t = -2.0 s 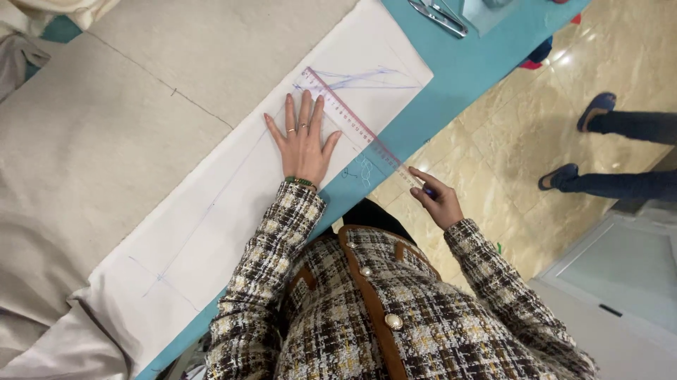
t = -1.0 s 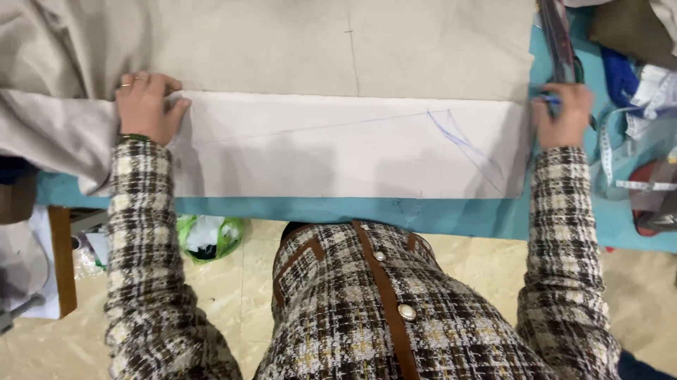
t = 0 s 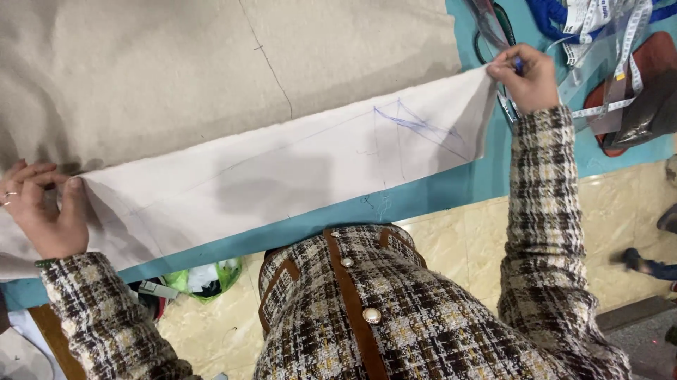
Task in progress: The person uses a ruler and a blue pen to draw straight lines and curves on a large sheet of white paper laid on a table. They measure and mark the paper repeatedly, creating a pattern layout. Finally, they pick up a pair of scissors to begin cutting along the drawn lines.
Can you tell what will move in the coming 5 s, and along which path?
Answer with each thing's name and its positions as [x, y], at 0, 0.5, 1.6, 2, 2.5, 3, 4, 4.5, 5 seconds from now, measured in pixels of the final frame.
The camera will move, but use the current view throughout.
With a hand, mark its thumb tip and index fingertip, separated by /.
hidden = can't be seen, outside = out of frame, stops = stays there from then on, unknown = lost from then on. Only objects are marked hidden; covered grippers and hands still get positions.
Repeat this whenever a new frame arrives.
blue pen: [517, 64] [567, 82] [434, 134] [465, 136] [472, 126] [483, 111] [497, 115] [472, 119] [466, 107]
white fabric sheet with blue pattern lines: [277, 171] [287, 186] [280, 154] [266, 148] [280, 139] [274, 146] [272, 146] [268, 150] [265, 148]
left hand: [75, 177]/[66, 181] [53, 202]/[42, 206] [280, 171]/[258, 138] [272, 188]/[246, 160] [164, 200]/[116, 190] [168, 203]/[129, 184] [128, 223]/[123, 229] [147, 218]/[131, 220] [147, 191]/[101, 174]
right hand: [488, 69]/[493, 64] [527, 94]/[527, 90] [421, 131]/[444, 108] [452, 129]/[469, 110] [458, 128]/[468, 110] [466, 112]/[470, 95] [472, 115]/[480, 99] [458, 118]/[465, 101] [455, 105]/[466, 86]

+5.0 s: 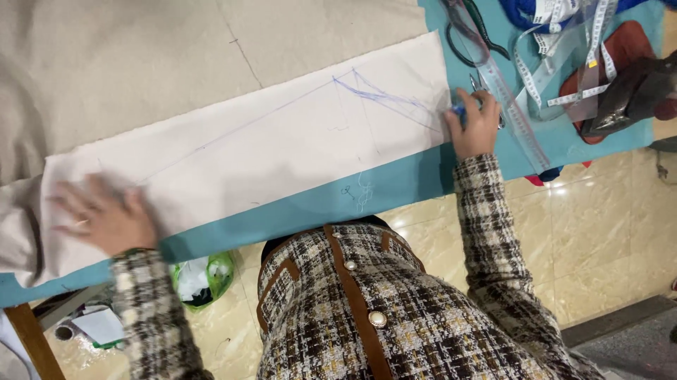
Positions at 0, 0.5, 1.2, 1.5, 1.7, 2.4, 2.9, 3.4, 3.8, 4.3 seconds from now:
clear ruler with red markings: [494, 79] [494, 64] [371, 147] [374, 159] [374, 158] [375, 151] [399, 132] [316, 100] [339, 157] [421, 79]
blue pen: [458, 110] [508, 75] [431, 237] [419, 255] [416, 251] [412, 238] [438, 227] [416, 173] [394, 175] [457, 119]
white fabric sheet with blue pattern lines: [259, 148] [252, 150] [252, 150] [252, 150] [252, 150] [252, 150] [252, 150] [252, 150] [252, 150] [236, 160]
left hand: [138, 190]/[91, 172] [110, 181]/[69, 160] [343, 131]/[328, 89] [363, 133]/[352, 87] [365, 133]/[355, 87] [369, 131]/[358, 87] [367, 148]/[354, 106] [224, 156]/[180, 131] [69, 187]/[29, 170] [289, 171]/[281, 157]
right hand: [447, 108]/[458, 89] [485, 78]/[510, 65] [415, 228]/[416, 234] [407, 243]/[405, 252] [404, 242]/[403, 244] [403, 230]/[400, 232] [427, 218]/[424, 217] [402, 165]/[402, 163] [381, 170]/[379, 167] [442, 112]/[442, 111]

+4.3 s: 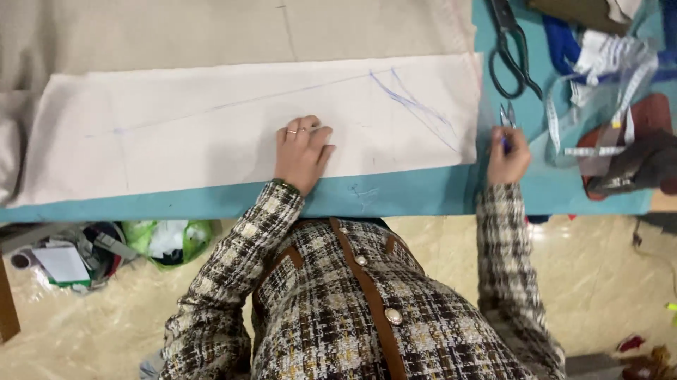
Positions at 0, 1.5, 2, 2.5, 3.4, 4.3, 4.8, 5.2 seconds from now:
clear ruler with red markings: [484, 95] [514, 124] [494, 95] [424, 112] [116, 334] [143, 321] [141, 329] [141, 339]
blue pen: [506, 142] [487, 142] [513, 145] [477, 169] [253, 212] [232, 199] [170, 153] [94, 129]
white fabric sheet with blue pattern lines: [259, 125] [278, 120] [239, 136] stops
left hand: [333, 148]/[330, 132] [344, 143]/[336, 143] [318, 162]/[304, 125] [129, 127]/[100, 92] [99, 300]/[87, 300] [143, 282]/[133, 268] [143, 283]/[137, 271] [143, 286]/[127, 272]
right hand: [494, 132]/[493, 131] [474, 133]/[480, 135] [492, 144]/[510, 132] [440, 169]/[464, 152] [238, 221]/[222, 196] [236, 189]/[227, 186] [170, 165]/[159, 155] [73, 131]/[90, 140]

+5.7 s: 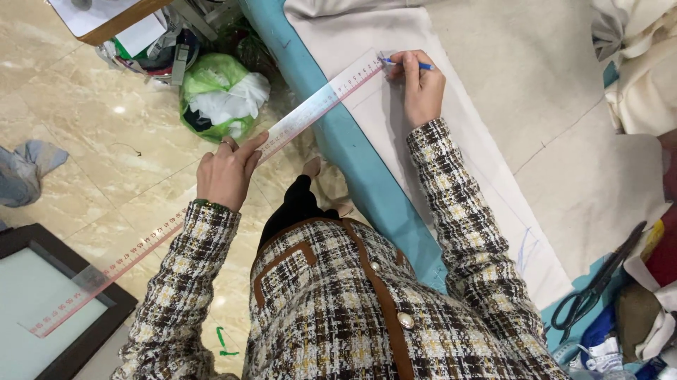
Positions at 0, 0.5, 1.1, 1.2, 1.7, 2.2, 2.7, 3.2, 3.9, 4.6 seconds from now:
clear ruler with red markings: [212, 185] [213, 185] [223, 177] [235, 165] [386, 115] [444, 167] [440, 159] [427, 154] [440, 157] [453, 172]
blue pen: [410, 63] [411, 64] [425, 68] [457, 92] [464, 243] [513, 248] [537, 256] [531, 258] [546, 261] [407, 74]
left hand: [258, 154]/[262, 133] [258, 155]/[263, 134] [256, 156]/[262, 133] [251, 153]/[253, 125] [340, 85]/[353, 78] [432, 174]/[431, 174] [363, 111]/[365, 74] [351, 103]/[346, 65] [361, 92]/[349, 70] [388, 130]/[377, 88]
right hand: [409, 51]/[392, 60] [408, 53]/[392, 62] [425, 56]/[407, 70] [452, 78]/[431, 93] [435, 216]/[490, 196] [493, 242]/[515, 228] [511, 247]/[540, 242] [505, 249]/[531, 243] [521, 253]/[548, 250] [413, 76]/[401, 69]

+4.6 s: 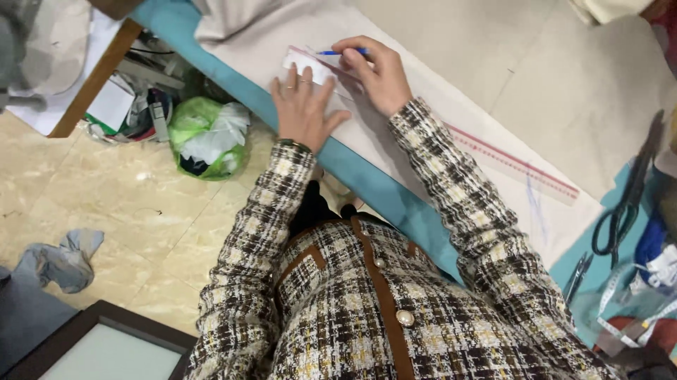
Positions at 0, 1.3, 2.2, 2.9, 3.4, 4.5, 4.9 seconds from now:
clear ruler with red markings: [434, 129] [440, 123] [431, 125] [452, 140] [466, 147] [451, 133] [376, 140]
blue pen: [343, 52] [435, 93] [564, 167] [471, 113] [362, 48] [527, 247] [404, 237]
left hand: [354, 112]/[330, 75] [421, 147]/[408, 107] [476, 182]/[478, 147] [402, 135]/[384, 114] [385, 131]/[385, 117] [338, 125]/[326, 86] [339, 167]/[334, 133]
right hand: [348, 51]/[337, 49] [435, 89]/[427, 91] [569, 162]/[553, 162] [462, 116]/[470, 128] [360, 46]/[350, 50] [509, 228]/[512, 231] [397, 224]/[392, 219]

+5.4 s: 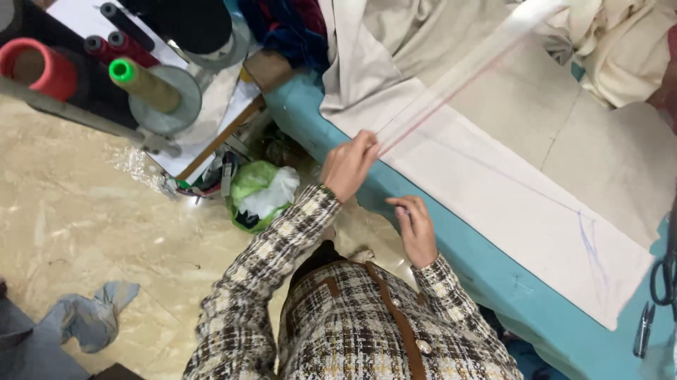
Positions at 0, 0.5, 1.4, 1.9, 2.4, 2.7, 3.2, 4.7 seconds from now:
clear ruler with red markings: [455, 82] [345, 157] [343, 165] [344, 167] [348, 163] [349, 159] [311, 69] [510, 166]
blue pen: [405, 212] [411, 144] [411, 127] [410, 127] [377, 156] [382, 197] [387, 206] [542, 188]
left hand: [379, 150]/[374, 141] [345, 150]/[357, 130] [349, 148]/[358, 125] [349, 146]/[359, 126] [352, 150]/[363, 130] [345, 152]/[354, 130] [337, 68]/[330, 41] [490, 319]/[525, 293]
right hand: [400, 207]/[390, 199] [432, 142]/[417, 138] [417, 121]/[411, 115] [416, 121]/[409, 116] [378, 157]/[374, 148] [383, 185]/[375, 185] [390, 200]/[388, 192] [571, 230]/[610, 232]

